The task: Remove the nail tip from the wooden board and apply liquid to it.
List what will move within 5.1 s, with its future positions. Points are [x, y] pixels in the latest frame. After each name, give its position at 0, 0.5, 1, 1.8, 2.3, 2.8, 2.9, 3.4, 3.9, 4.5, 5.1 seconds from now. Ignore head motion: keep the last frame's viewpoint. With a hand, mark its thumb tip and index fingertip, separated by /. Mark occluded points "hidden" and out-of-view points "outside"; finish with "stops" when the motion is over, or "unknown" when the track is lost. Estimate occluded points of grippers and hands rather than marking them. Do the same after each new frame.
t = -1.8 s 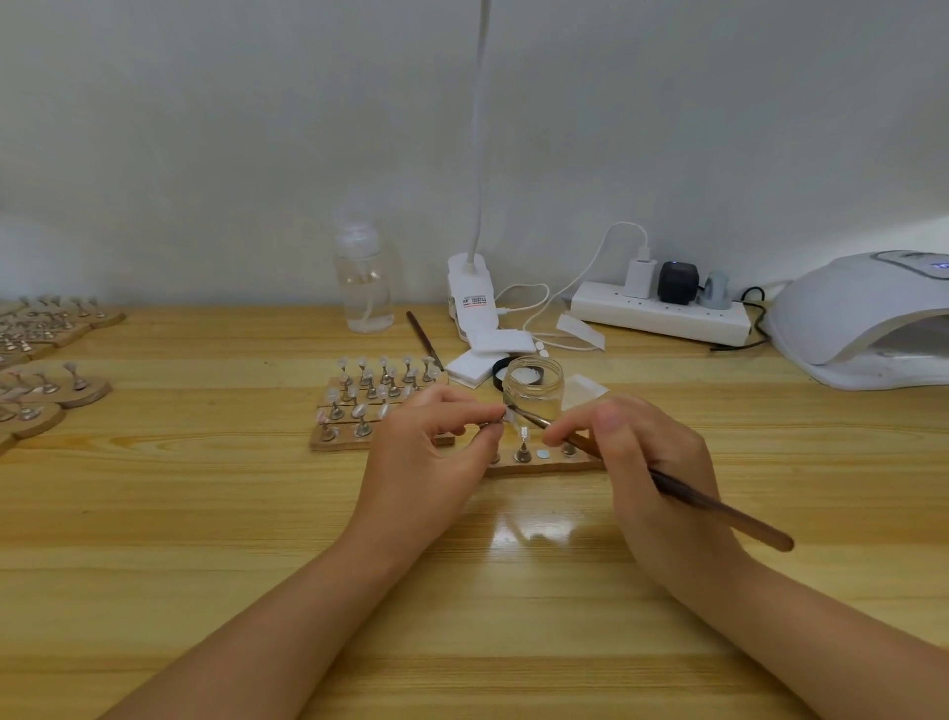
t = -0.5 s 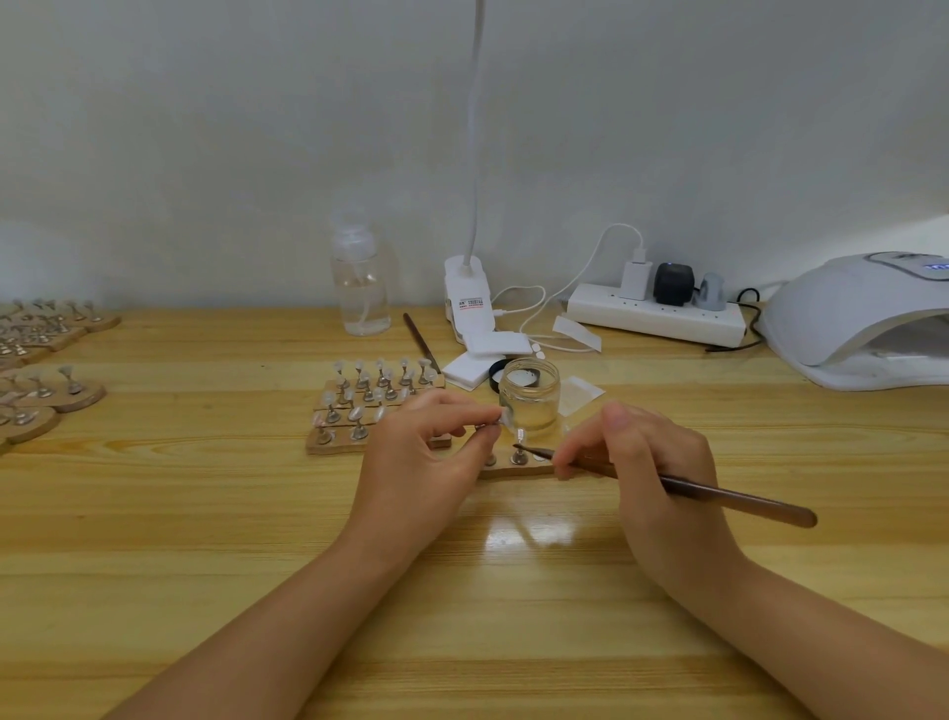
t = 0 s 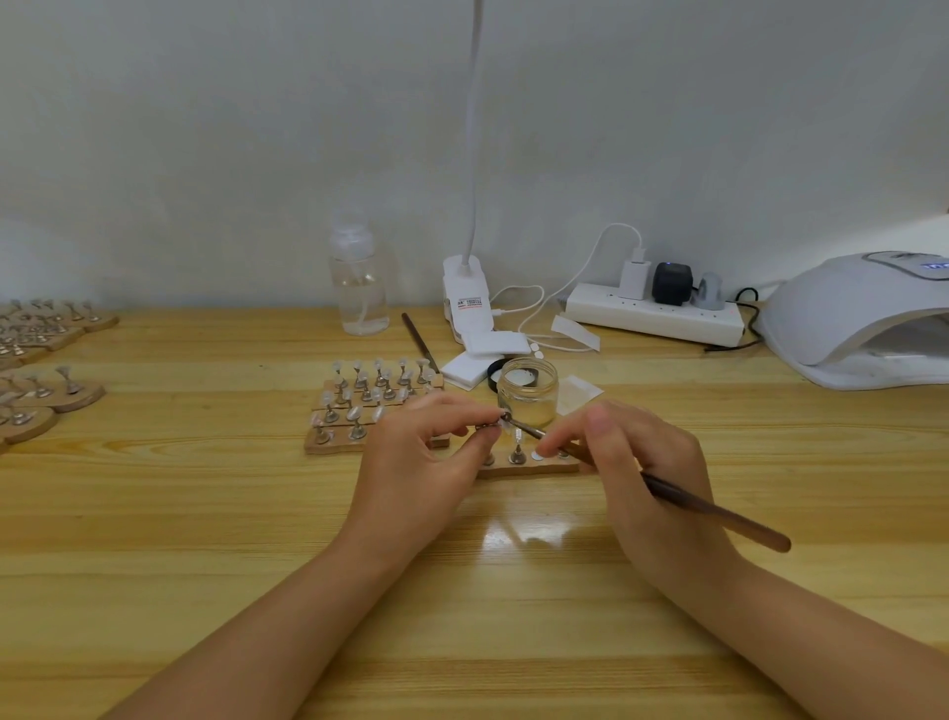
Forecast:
brown-handled nail brush: [647, 481] [669, 490] [657, 462] [620, 465] [609, 467] [612, 457] [629, 453] [624, 465] [621, 477] [625, 467] [630, 296]
nail tip on small metal stand: [498, 422] [499, 424] [500, 418] [535, 426] [538, 443] stops
nail tip on small metal stand: [566, 439] [566, 439] [566, 439] [566, 439] [566, 439] [566, 439] [566, 439] [565, 442] [555, 426] [524, 430] [500, 416]
left hand: [498, 431]/[519, 412] [506, 429]/[523, 414] [515, 426]/[525, 406] [547, 453]/[533, 383] [526, 466]/[529, 395] [516, 463]/[526, 399] [514, 464]/[525, 399] [512, 463]/[524, 402] [551, 458]/[552, 407] [530, 444]/[541, 423] [510, 426]/[522, 414]
right hand: [595, 405]/[540, 454] [608, 405]/[550, 461] [575, 401]/[556, 396] [531, 429]/[544, 401] [534, 444]/[541, 419] [534, 438]/[546, 408] [549, 433]/[561, 402] [552, 439]/[559, 417] [551, 429]/[556, 400] [543, 424]/[553, 392] [578, 252]/[564, 306]

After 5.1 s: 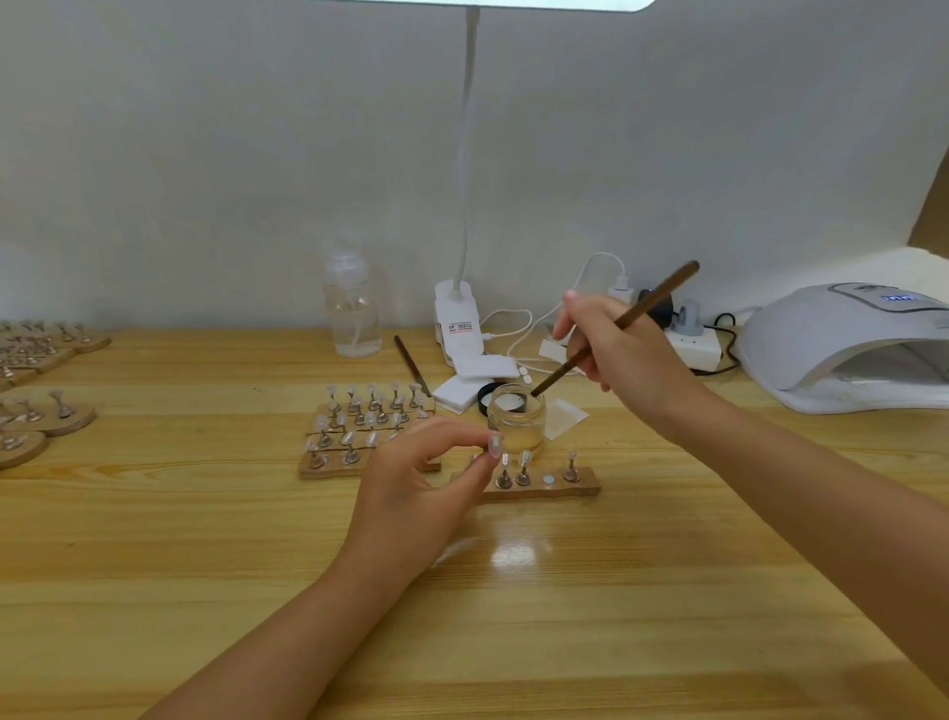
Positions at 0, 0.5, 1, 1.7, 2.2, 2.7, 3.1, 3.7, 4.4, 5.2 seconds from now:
brown-handled nail brush: [612, 330] [547, 359] [585, 328] [669, 379] [649, 498] [628, 503] [632, 506] [627, 501] [622, 499] [642, 514]
right hand: [564, 287]/[551, 337] [488, 335]/[525, 378] [541, 288]/[556, 346] [637, 310]/[591, 348] [591, 421]/[551, 454] [579, 424]/[534, 457] [590, 426]/[535, 464] [590, 424]/[533, 454] [584, 425]/[529, 453] [585, 432]/[542, 471]

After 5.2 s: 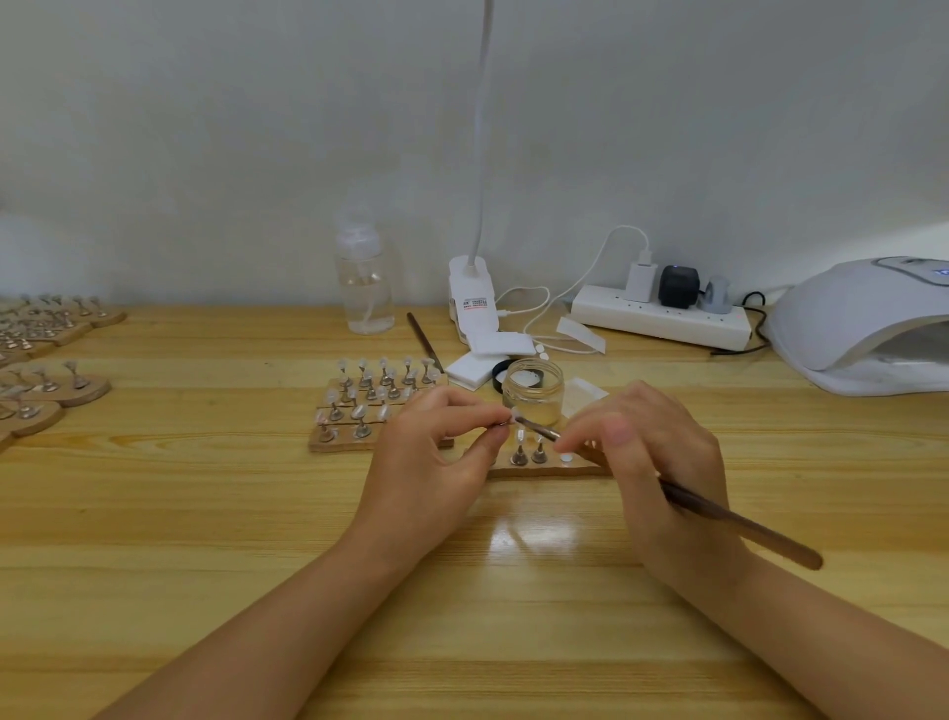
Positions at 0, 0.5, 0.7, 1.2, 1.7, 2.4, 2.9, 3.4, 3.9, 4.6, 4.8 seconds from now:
brown-handled nail brush: [669, 491] [661, 484] [682, 482] [662, 484] [660, 492] [664, 489] [668, 480] [669, 483] [657, 469] stops
left hand: [507, 428]/[525, 406] [509, 429]/[528, 406] [507, 424]/[527, 405] [512, 427]/[512, 426] stops

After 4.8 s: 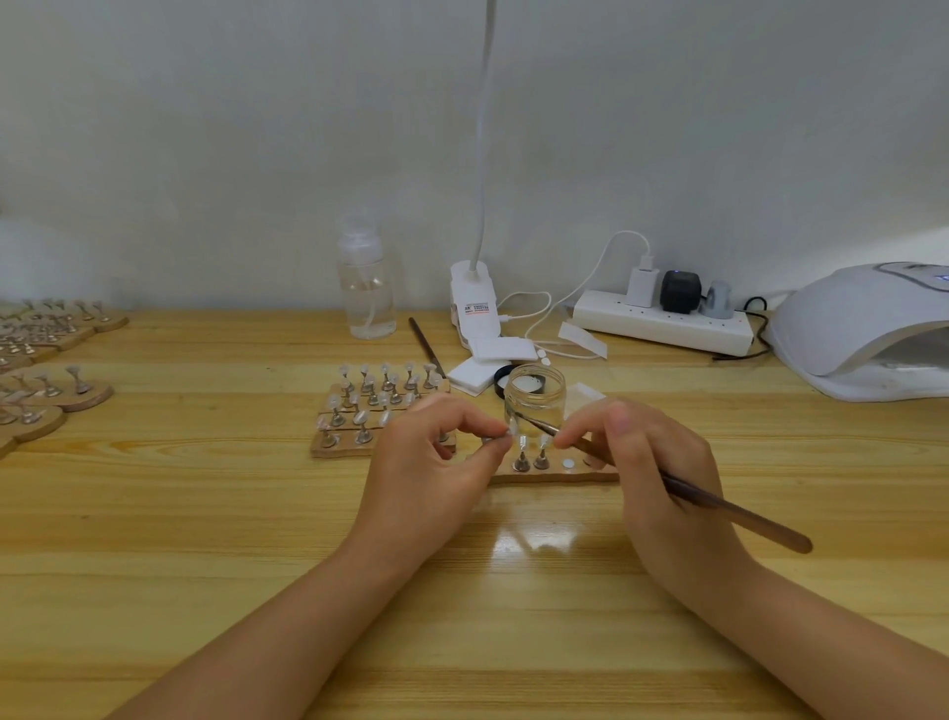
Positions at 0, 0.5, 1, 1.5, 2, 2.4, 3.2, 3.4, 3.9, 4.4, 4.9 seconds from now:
brown-handled nail brush: [664, 481] [661, 468] [650, 490] [644, 489] [665, 494] [646, 487] [668, 499] [642, 487] [652, 492] [666, 507] [645, 494]
left hand: [514, 438]/[518, 436] [515, 430]/[527, 415] stops
right hand: [615, 403]/[555, 442] [611, 402]/[592, 364] [597, 415]/[543, 447] [594, 415]/[537, 454] [611, 414]/[551, 456] [594, 416]/[541, 451] [609, 416]/[551, 464] [596, 415]/[538, 455] [598, 418]/[544, 453] [601, 425]/[552, 476] [593, 423]/[543, 464]

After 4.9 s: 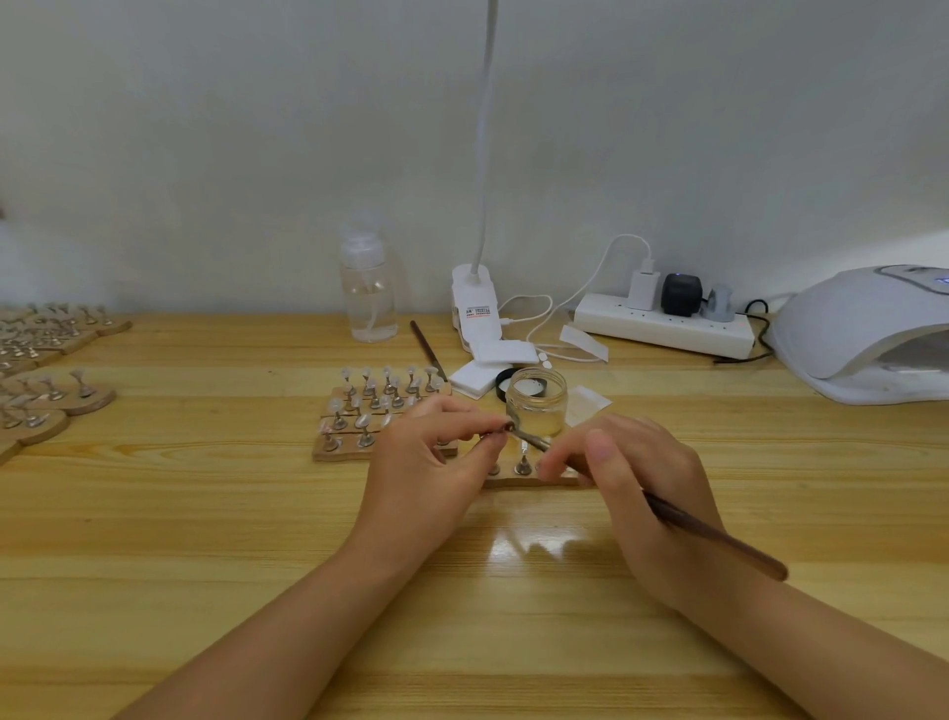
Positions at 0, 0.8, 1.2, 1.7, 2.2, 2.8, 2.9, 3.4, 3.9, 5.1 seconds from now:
brown-handled nail brush: [647, 499] [670, 502] [658, 493] [615, 470] [614, 483] [640, 463] [654, 455] [637, 471] [658, 450] [651, 454]
nail tip on small metal stand: [503, 429] [504, 429] [506, 431] [518, 436] [537, 445] [567, 430] [583, 426] [572, 455] stops
nail tip on small metal stand: hidden hidden hidden [597, 456] [597, 456] [597, 456] [597, 456] [597, 456] [597, 456] [602, 408]
left hand: [507, 433]/[524, 415] [512, 434]/[528, 419] [516, 434]/[529, 421] [529, 444]/[542, 431] [541, 459]/[551, 433] [555, 473]/[544, 393] [553, 479]/[539, 392] [528, 477]/[533, 394] [519, 475]/[528, 403] [539, 467]/[539, 399]
right hand: [594, 428]/[544, 468] [619, 419]/[558, 464] [611, 418]/[551, 457] [522, 464]/[538, 401] [533, 454]/[535, 415] [556, 432]/[569, 401] [569, 424]/[583, 396] [562, 456]/[567, 427] [589, 439]/[592, 405] [588, 413]/[597, 380]

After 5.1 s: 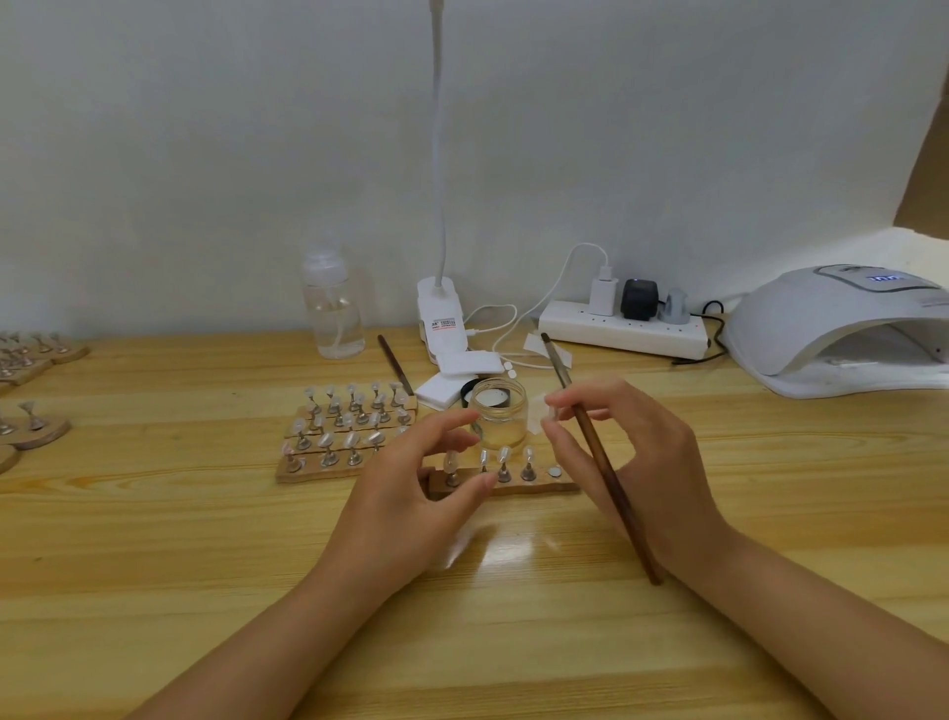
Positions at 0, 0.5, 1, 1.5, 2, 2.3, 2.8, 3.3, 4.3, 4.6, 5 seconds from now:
brown-handled nail brush: [601, 459] [566, 498] [644, 443] [599, 310] [524, 341] [525, 340] [592, 314] [620, 384] [596, 485] [594, 483] [602, 486]
nail tip on small metal stand: [552, 417] [500, 449] [474, 441] [462, 436] [458, 430] [458, 431] [461, 429] [461, 431] [459, 435] stops
left hand: [497, 477]/[493, 411] [506, 469]/[512, 415] [479, 449]/[492, 427] [470, 441]/[482, 423] [470, 440]/[479, 423] [468, 441]/[478, 424] stops
right hand: [540, 422]/[547, 390] [502, 458]/[507, 432] [580, 381]/[550, 406] [536, 286]/[539, 320] [461, 337]/[504, 362] [464, 336]/[502, 362] [541, 290]/[569, 331] [583, 333]/[548, 346] [545, 407]/[514, 454] [547, 405]/[513, 448] [561, 407]/[517, 457]

